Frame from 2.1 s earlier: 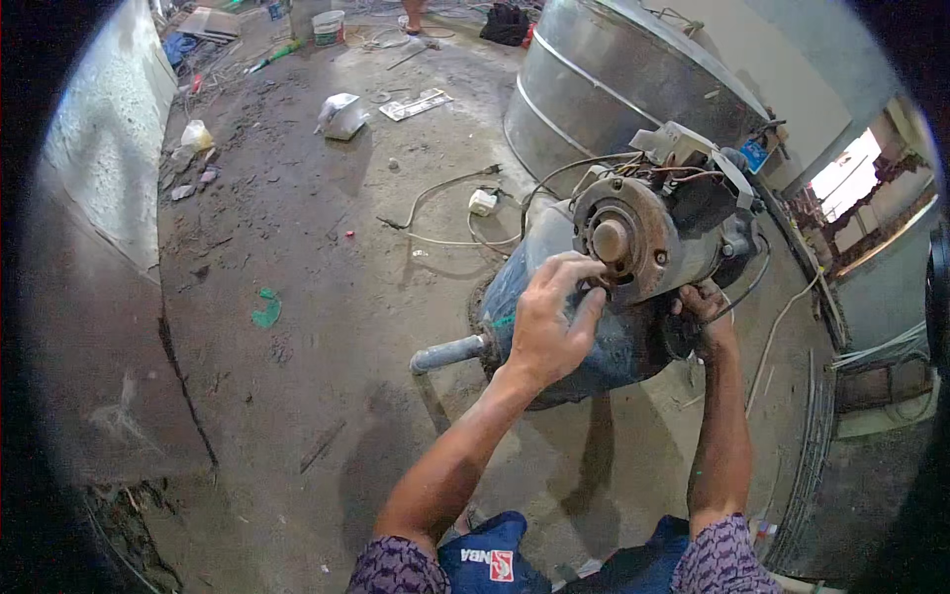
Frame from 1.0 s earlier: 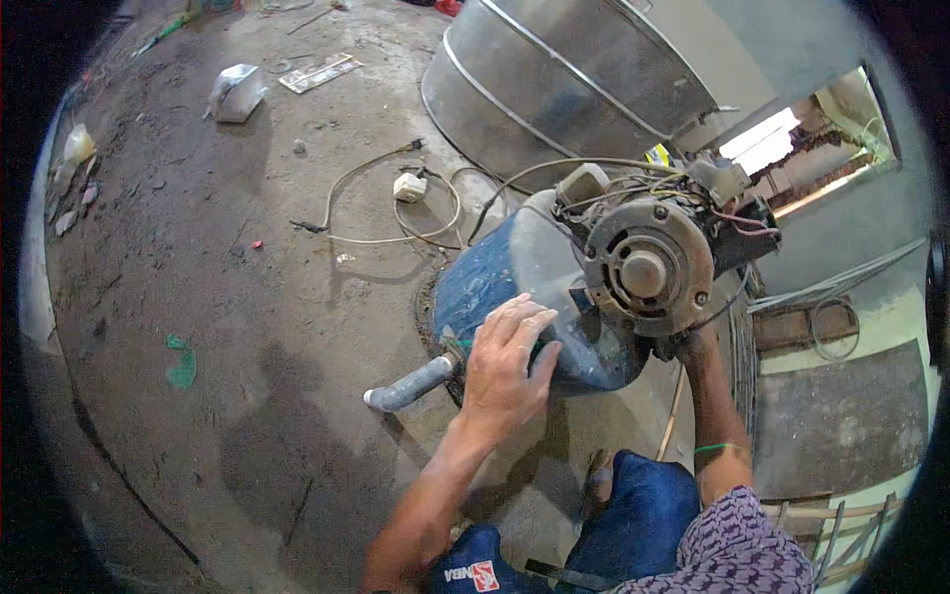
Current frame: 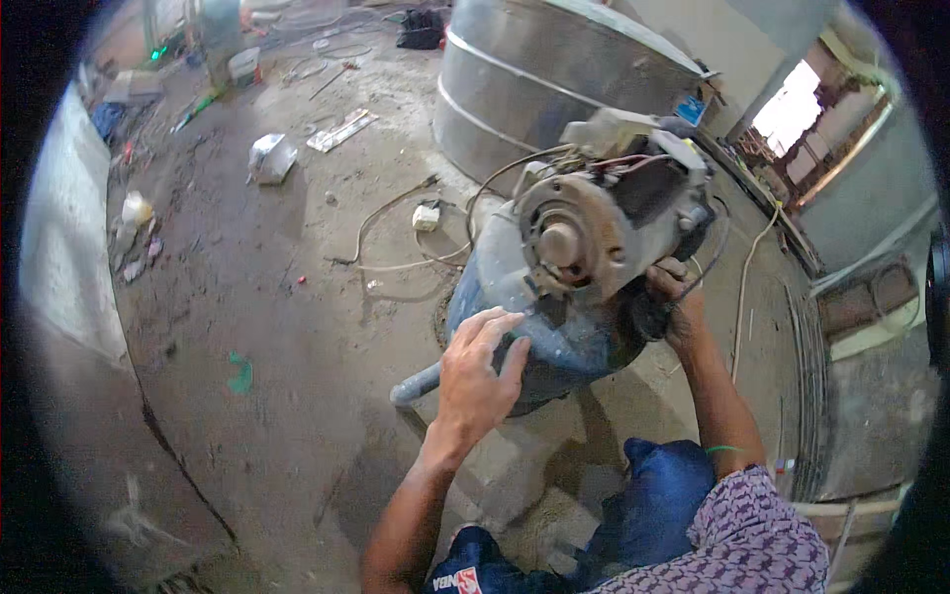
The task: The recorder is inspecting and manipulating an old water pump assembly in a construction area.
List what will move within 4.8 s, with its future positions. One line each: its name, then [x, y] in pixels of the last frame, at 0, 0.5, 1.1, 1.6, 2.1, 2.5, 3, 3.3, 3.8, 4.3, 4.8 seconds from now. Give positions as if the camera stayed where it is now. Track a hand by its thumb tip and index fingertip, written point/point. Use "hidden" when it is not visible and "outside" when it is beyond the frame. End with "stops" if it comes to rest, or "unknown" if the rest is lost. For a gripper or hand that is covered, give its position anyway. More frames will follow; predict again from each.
old water pump with motor and rusty blue tank: [579, 270] [625, 244] [568, 252] [537, 265] [516, 269] [535, 268] [637, 259] [624, 256] [598, 255] [576, 241] [550, 228]
left hand: [526, 343]/[520, 314] [604, 230]/[537, 176] [535, 218]/[489, 200] [572, 221]/[491, 197] [573, 212]/[478, 184] [583, 218]/[498, 183] [556, 171]/[511, 154] [538, 144]/[507, 132] [496, 111]/[481, 111] [473, 76]/[474, 80] [431, 99]/[450, 90]
right hand: [653, 275]/[650, 272] [651, 281]/[644, 275] [669, 333]/[662, 327] [649, 361]/[643, 355] [647, 360]/[639, 360] [684, 321]/[683, 298] [684, 210]/[717, 168] [662, 179]/[696, 140] [650, 156]/[676, 119] [642, 128]/[653, 94] [628, 107]/[636, 74]

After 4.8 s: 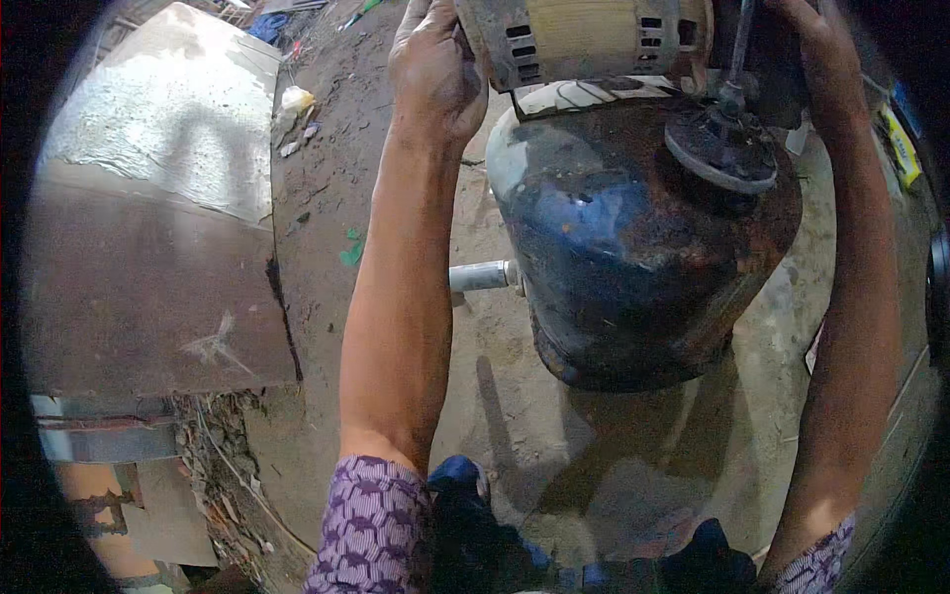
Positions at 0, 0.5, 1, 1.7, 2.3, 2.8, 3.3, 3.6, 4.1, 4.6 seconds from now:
old water pump with motor and rusty blue tank: [641, 171] [634, 153] [665, 139] [676, 149] [677, 144] [693, 146] [728, 158] [719, 164] [699, 157] [691, 144]
left hand: outside outside outside [425, 35]/[416, 20] [424, 33]/[420, 20] [546, 26]/outside [715, 46]/[704, 11] [693, 23]/outside [672, 13]/outside [677, 10]/outside

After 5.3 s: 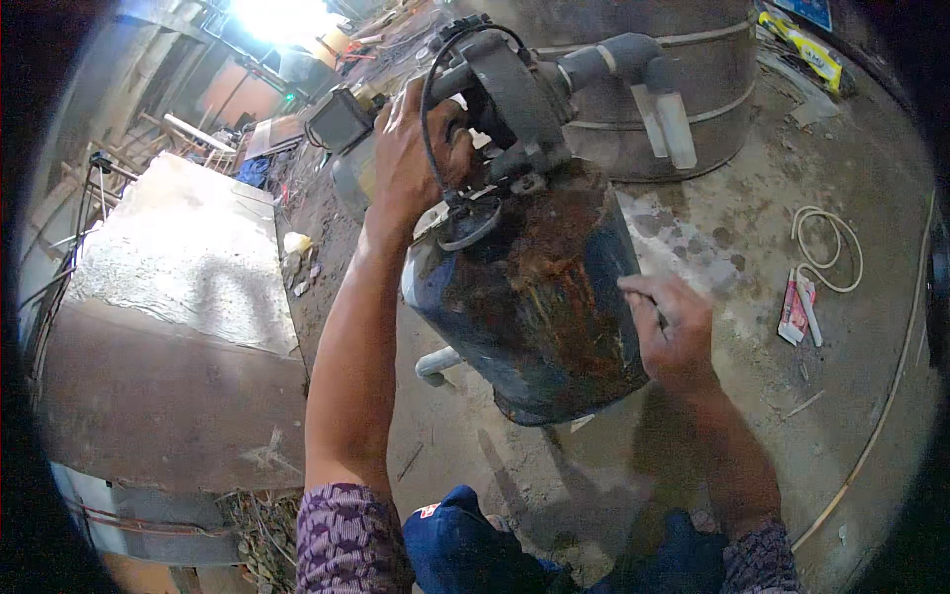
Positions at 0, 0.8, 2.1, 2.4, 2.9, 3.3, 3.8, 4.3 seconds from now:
old water pump with motor and rusty blue tank: [512, 230] [520, 226] [510, 250] [508, 246] [501, 248] [506, 242] [506, 240] [516, 235]
left hand: [464, 136]/[461, 116] [459, 131]/[457, 108] [465, 120]/[458, 106] [462, 120]/[452, 111] [467, 111]/[458, 101] [484, 120]/[470, 103] [491, 122]/[474, 107] [477, 132]/[465, 110]
right hand: [643, 296]/[632, 284] [609, 427]/[602, 416] [609, 422]/[597, 408] [586, 352]/[554, 321] [516, 291]/[500, 247] [556, 306]/[529, 260] [550, 311]/[522, 263] [594, 391]/[595, 378]

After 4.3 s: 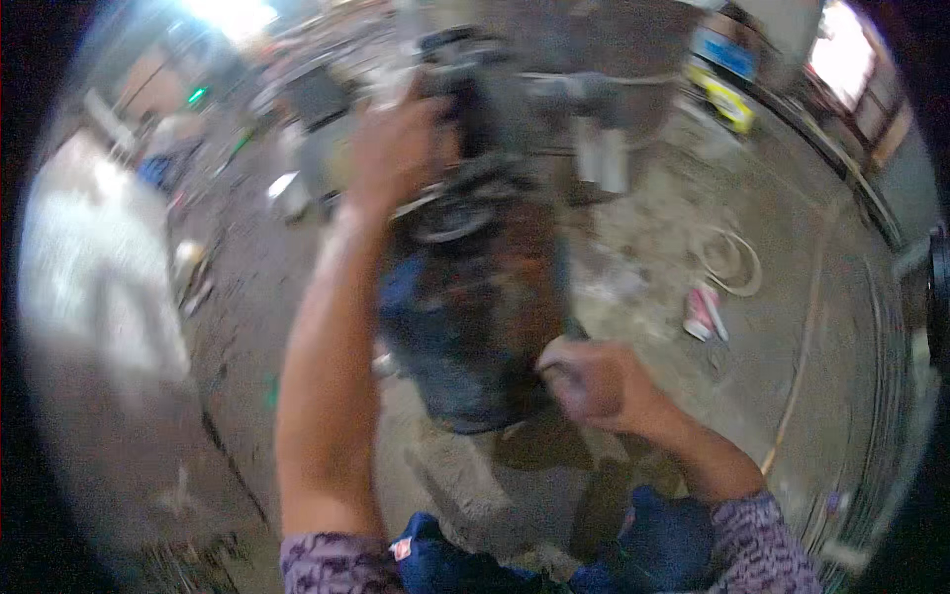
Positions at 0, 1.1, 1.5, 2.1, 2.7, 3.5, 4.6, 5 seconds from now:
right hand: [559, 382]/[556, 370] [573, 440]/[570, 439] [587, 444]/[584, 442] [602, 461]/[596, 446] [597, 469]/[590, 452] [592, 467]/[583, 451] stops

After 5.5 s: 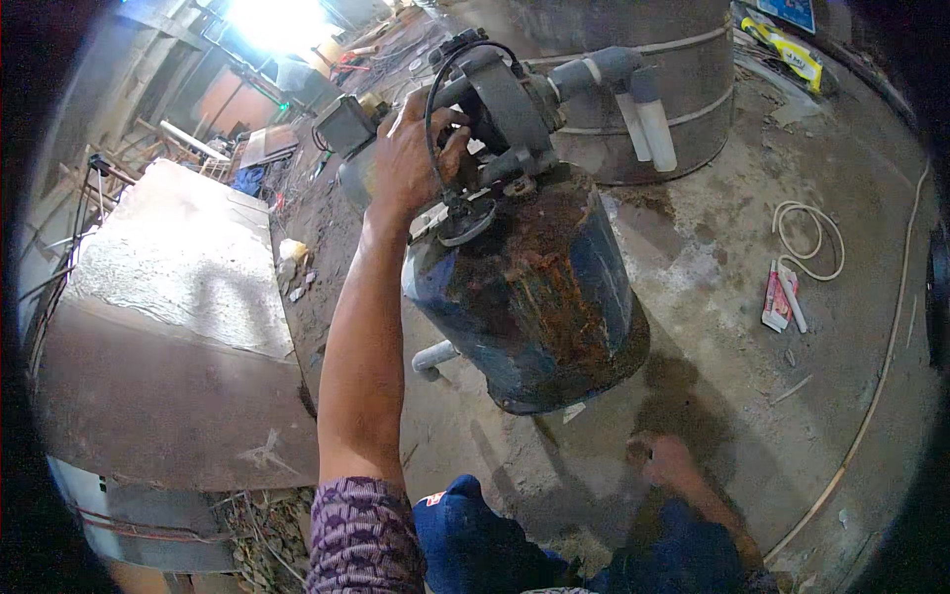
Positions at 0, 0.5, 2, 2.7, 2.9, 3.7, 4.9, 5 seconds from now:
old water pump with motor and rusty blue tank: [512, 232] [509, 234] [498, 248] [499, 241] [501, 241] [506, 235] stops
left hand: [473, 131]/[459, 119] [472, 130]/[464, 117] [445, 108]/[438, 93] stops
right hand: [639, 467]/[634, 441] [632, 461]/[635, 443] [641, 462]/[652, 447] [635, 463]/[638, 449] [632, 464]/[634, 445] [633, 467]/[633, 447] [631, 466]/[631, 453] [626, 467]/[625, 452]

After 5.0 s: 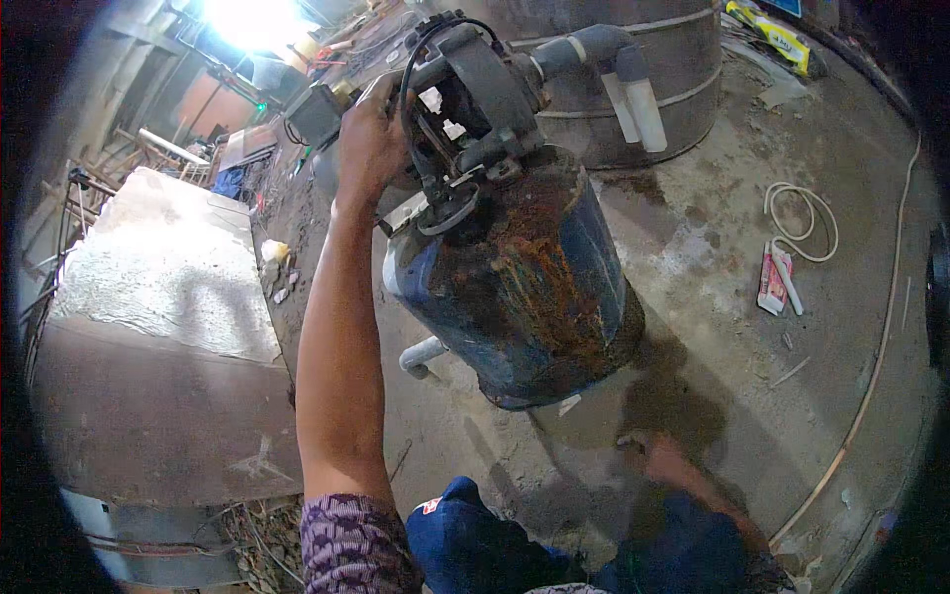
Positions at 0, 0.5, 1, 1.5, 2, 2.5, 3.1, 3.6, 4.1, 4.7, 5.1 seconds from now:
old water pump with motor and rusty blue tank: [494, 217] [496, 220] [499, 221] [502, 220] [504, 220] [501, 224] [512, 222] [511, 224] [494, 222] [477, 244] [469, 266]
left hand: [416, 92]/[408, 76] [415, 90]/[405, 79] [420, 94]/[409, 80] [417, 95]/[407, 82] [415, 94]/[404, 82] [411, 100]/[400, 88] [405, 99]/[395, 84] [400, 92]/[395, 80] [407, 100]/[407, 81] [411, 116]/[418, 86] [426, 148]/[435, 108]
right hand: [626, 458]/[624, 443] [550, 457]/[520, 430] [528, 412]/[501, 379] [524, 401]/[512, 378] [530, 444]/[525, 433] [535, 451]/[528, 438] [537, 459]/[529, 447] [540, 458]/[529, 443] [548, 455]/[536, 440] [632, 339]/[623, 325] [599, 133]/[593, 99]

